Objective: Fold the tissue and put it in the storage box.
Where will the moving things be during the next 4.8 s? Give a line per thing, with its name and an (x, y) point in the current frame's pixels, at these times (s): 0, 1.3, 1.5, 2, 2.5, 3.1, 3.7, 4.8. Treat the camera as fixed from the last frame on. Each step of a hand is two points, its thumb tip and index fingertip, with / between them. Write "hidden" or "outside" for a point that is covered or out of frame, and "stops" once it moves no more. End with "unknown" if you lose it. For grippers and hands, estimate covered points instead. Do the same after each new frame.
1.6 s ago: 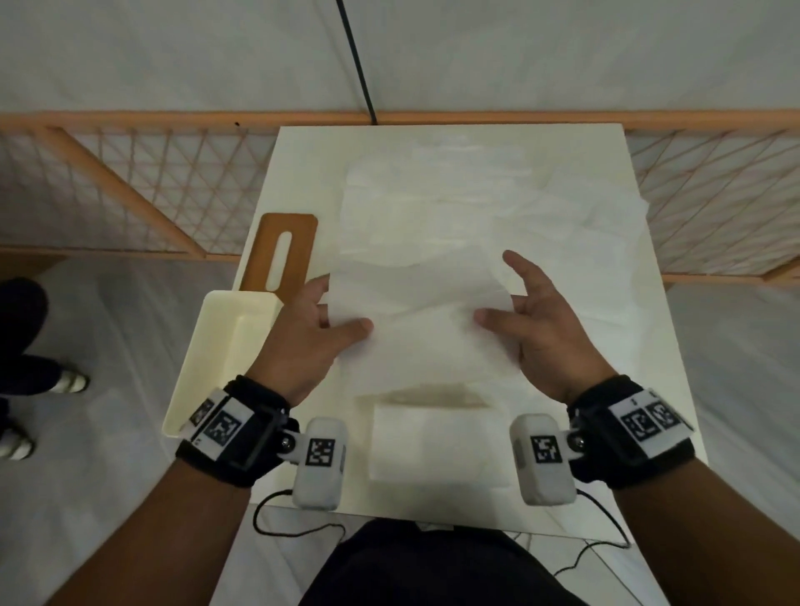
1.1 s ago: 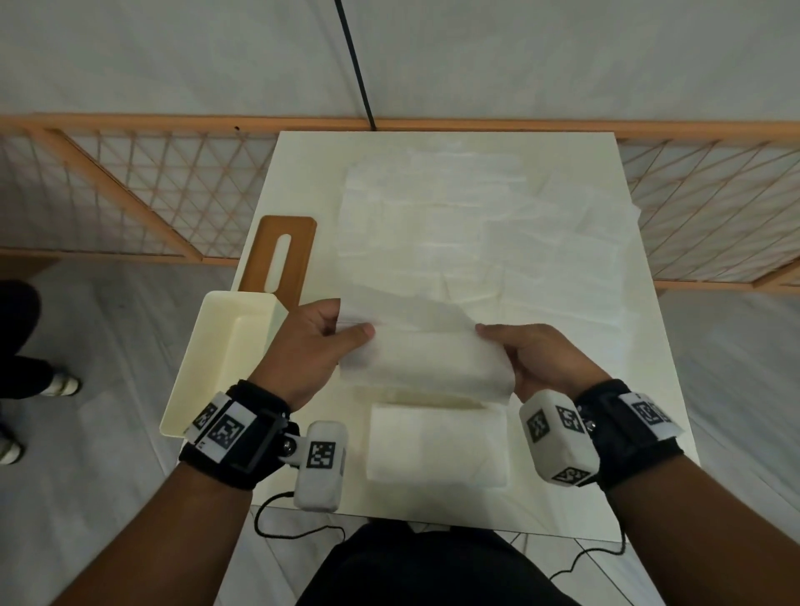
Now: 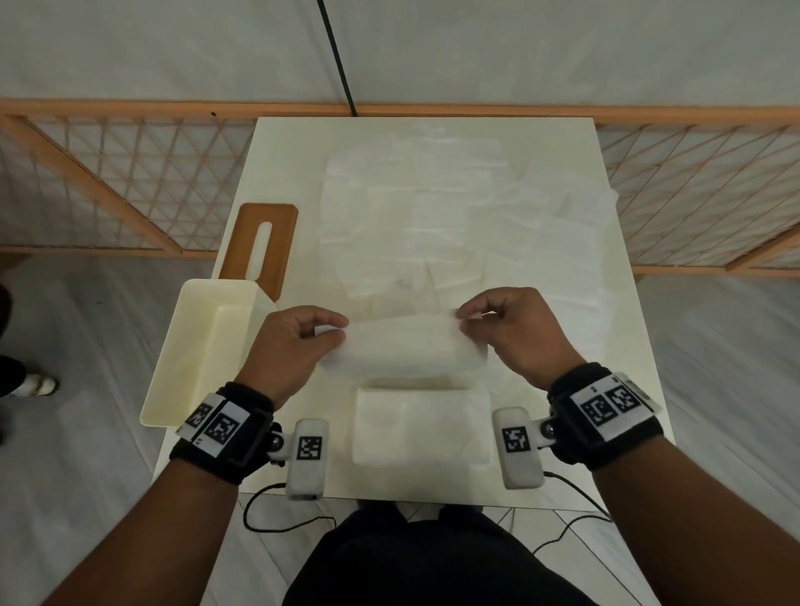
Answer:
white tissue: (402, 346) (421, 423) (421, 423) (421, 423) (421, 423) (421, 423) (421, 423) hidden
white tissue: hidden (374, 294) (374, 294) (387, 246) (392, 273) (377, 295) (392, 314) (421, 423)
left hand: (342, 333)/(349, 325) (359, 303)/(341, 300) (355, 268)/(332, 275) (356, 217)/(339, 223) (345, 265)/(366, 238) (321, 302)/(316, 250) (336, 315)/(332, 309) (370, 408)/(372, 400)
right hand: (464, 325)/(462, 319) (469, 386)/(470, 376) (471, 377)/(473, 368) (464, 331)/(469, 329) (445, 315)/(448, 325) (429, 290)/(422, 264) (456, 317)/(457, 314) (477, 411)/(479, 394)

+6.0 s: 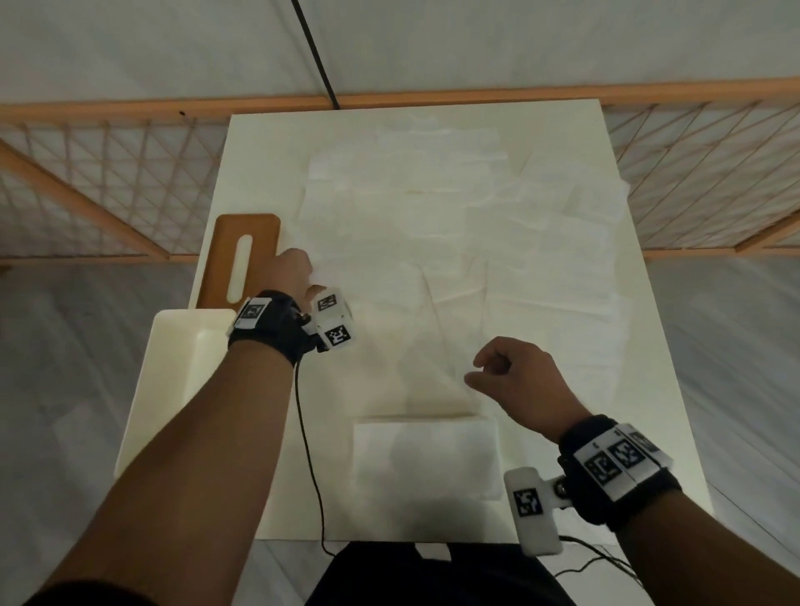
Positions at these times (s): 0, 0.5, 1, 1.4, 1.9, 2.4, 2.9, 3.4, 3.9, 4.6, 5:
white tissue: (354, 269) (318, 295) (355, 372) (386, 353) (401, 381) (410, 377) (405, 410) (420, 465) (423, 461) hidden hidden
stack of folded white tissues: (425, 461) (425, 461) (425, 461) (425, 461) (425, 461) (425, 461) (425, 461) (425, 461) (425, 461) (421, 465) (410, 439)
left hand: (310, 266)/(303, 261) (272, 349)/(299, 279) (286, 360)/(309, 331) (317, 365)/(329, 349) (285, 370)/(324, 349) (311, 374)/(330, 363) (329, 397)/(331, 377) (366, 446)/(365, 438) (363, 445)/(345, 433) (377, 459)/(362, 433) (362, 449)/(360, 436)
right hand: (468, 376)/(477, 370) (400, 296)/(366, 322) (418, 359)/(401, 322) (470, 349)/(455, 336) (505, 351)/(476, 349) (516, 345)/(473, 351) (476, 383)/(468, 368) (482, 449)/(477, 443) (474, 449)/(511, 456) (459, 470)/(480, 425) (467, 452)/(469, 432)

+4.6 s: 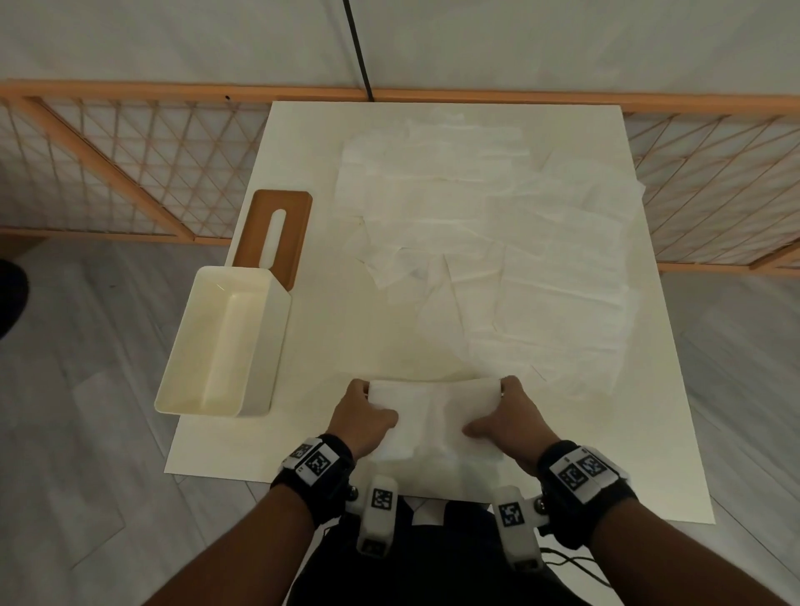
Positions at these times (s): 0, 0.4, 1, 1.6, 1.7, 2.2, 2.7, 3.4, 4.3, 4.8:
stack of folded white tissues: (434, 419) (425, 390) (421, 403) (434, 377) (426, 366) (430, 357) (413, 356) (402, 326) (402, 372) (324, 373)
left hand: (392, 415)/(379, 393) (379, 404)/(379, 391) (384, 412)/(378, 384) (436, 362)/(425, 324) (430, 348)/(418, 306) (412, 338)/(418, 304) (416, 296)/(397, 262) (344, 323)/(352, 287) (422, 365)/(417, 315) (334, 364)/(330, 328)
right hand: (467, 432)/(489, 394) (477, 412)/(480, 392) (472, 408)/(473, 396) (467, 313)/(470, 264) (486, 289)/(485, 257) (444, 337)/(452, 272) (420, 331)/(467, 238) (476, 297)/(468, 278) (431, 320)/(403, 274) (345, 312)/(341, 284)

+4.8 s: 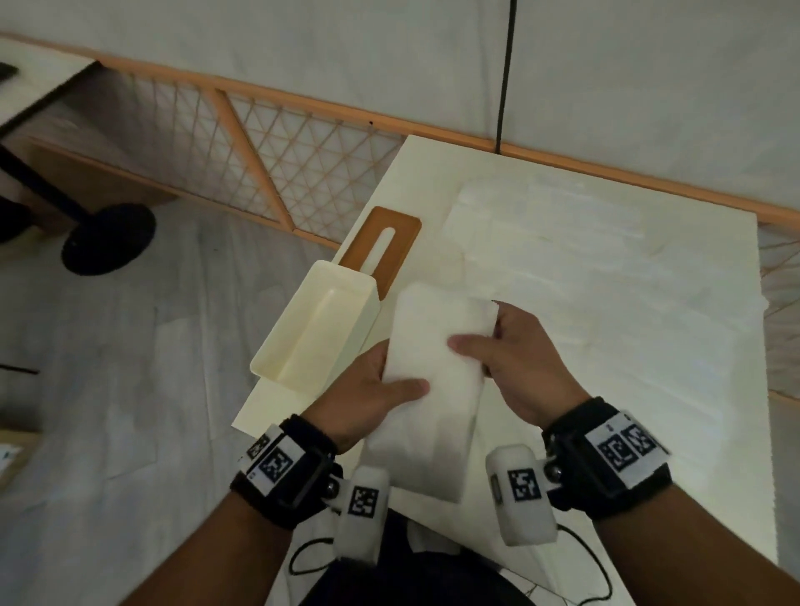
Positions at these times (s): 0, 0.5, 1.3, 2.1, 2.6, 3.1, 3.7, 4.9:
stack of folded white tissues: (431, 387) (307, 327) (312, 332) (311, 335) (309, 326) (338, 323) stops
white tissue: hidden hidden hidden hidden hidden (592, 360) (642, 386) (566, 339)
left hand: (430, 382)/(429, 347) (285, 368)/(257, 351) (300, 374)/(296, 363) (326, 377)/(323, 370) (316, 364)/(321, 372) (413, 310)/(409, 315) (520, 380)/(515, 387) (506, 312)/(514, 304)
right hand: (451, 338)/(451, 312) (348, 287)/(350, 279) (343, 299)/(343, 306) (344, 346)/(327, 317) (324, 313)/(316, 301) (532, 336)/(534, 327) (624, 398)/(615, 407) (636, 375)/(609, 379)

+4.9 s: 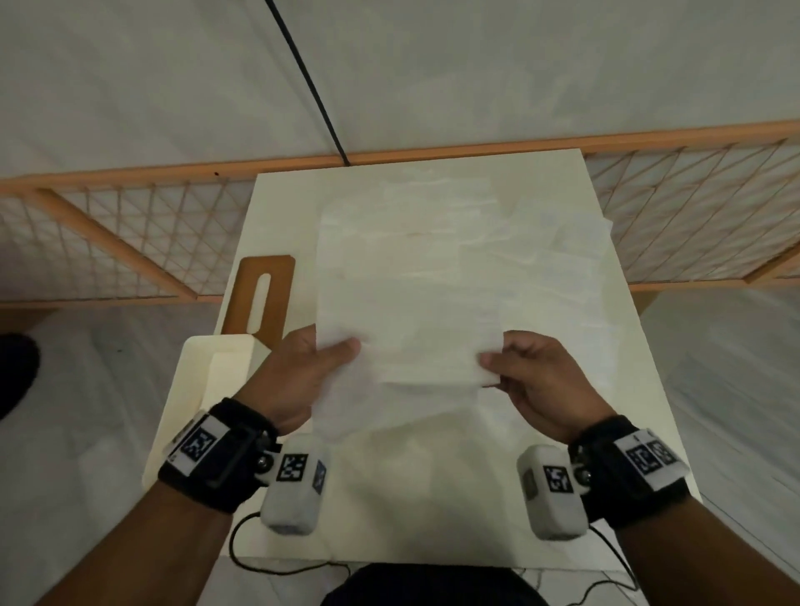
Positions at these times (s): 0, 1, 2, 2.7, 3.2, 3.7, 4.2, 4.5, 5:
white tissue: (409, 350) (424, 405) (431, 473) stops
white tissue: hidden hidden (454, 349) (454, 349) (437, 346) (392, 362) (397, 377) (407, 374) (418, 406)
left hand: (356, 340)/(367, 326) (355, 382)/(360, 377) (380, 442)/(382, 435) (452, 313)/(442, 321) (399, 342)/(390, 342) (361, 363)/(376, 341) (315, 379)/(331, 363) (315, 372)/(330, 364) (320, 383)/(352, 386)
right hand: (481, 357)/(479, 360) (491, 389)/(490, 375) (480, 464)/(474, 444) (537, 437)/(539, 427) (498, 387)/(501, 383) (455, 365)/(450, 375) (452, 363)/(439, 352) (473, 362)/(460, 352) (501, 381)/(481, 385)

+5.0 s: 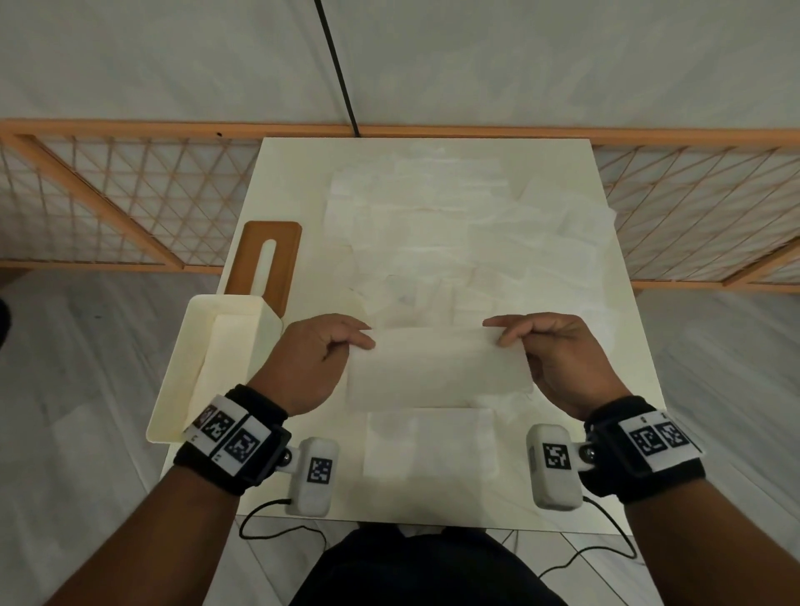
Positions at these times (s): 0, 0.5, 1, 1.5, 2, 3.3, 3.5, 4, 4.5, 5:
white tissue: (438, 367) (431, 403) (426, 441) (434, 443) (434, 443) (434, 443) (434, 443) (434, 443) hidden hidden
white tissue: hidden hidden (436, 329) (436, 329) (452, 321) (434, 332) (433, 350) (428, 398) (424, 448) (429, 439)
left hand: (339, 341)/(374, 344) (377, 399)/(379, 379) (371, 431)/(378, 424) (418, 343)/(402, 329) (422, 297)/(414, 282) (358, 324)/(370, 315) (346, 344)/(370, 339) (367, 386)/(374, 368) (380, 431)/(378, 418) (379, 414)/(382, 412)
right hand: (517, 347)/(503, 347) (486, 402)/(483, 375) (480, 439)/(471, 417) (489, 418)/(485, 403) (503, 377)/(505, 383) (496, 326)/(485, 311) (513, 331)/(498, 326) (487, 385)/(487, 347) (483, 447)/(475, 423) (480, 421)/(479, 408)

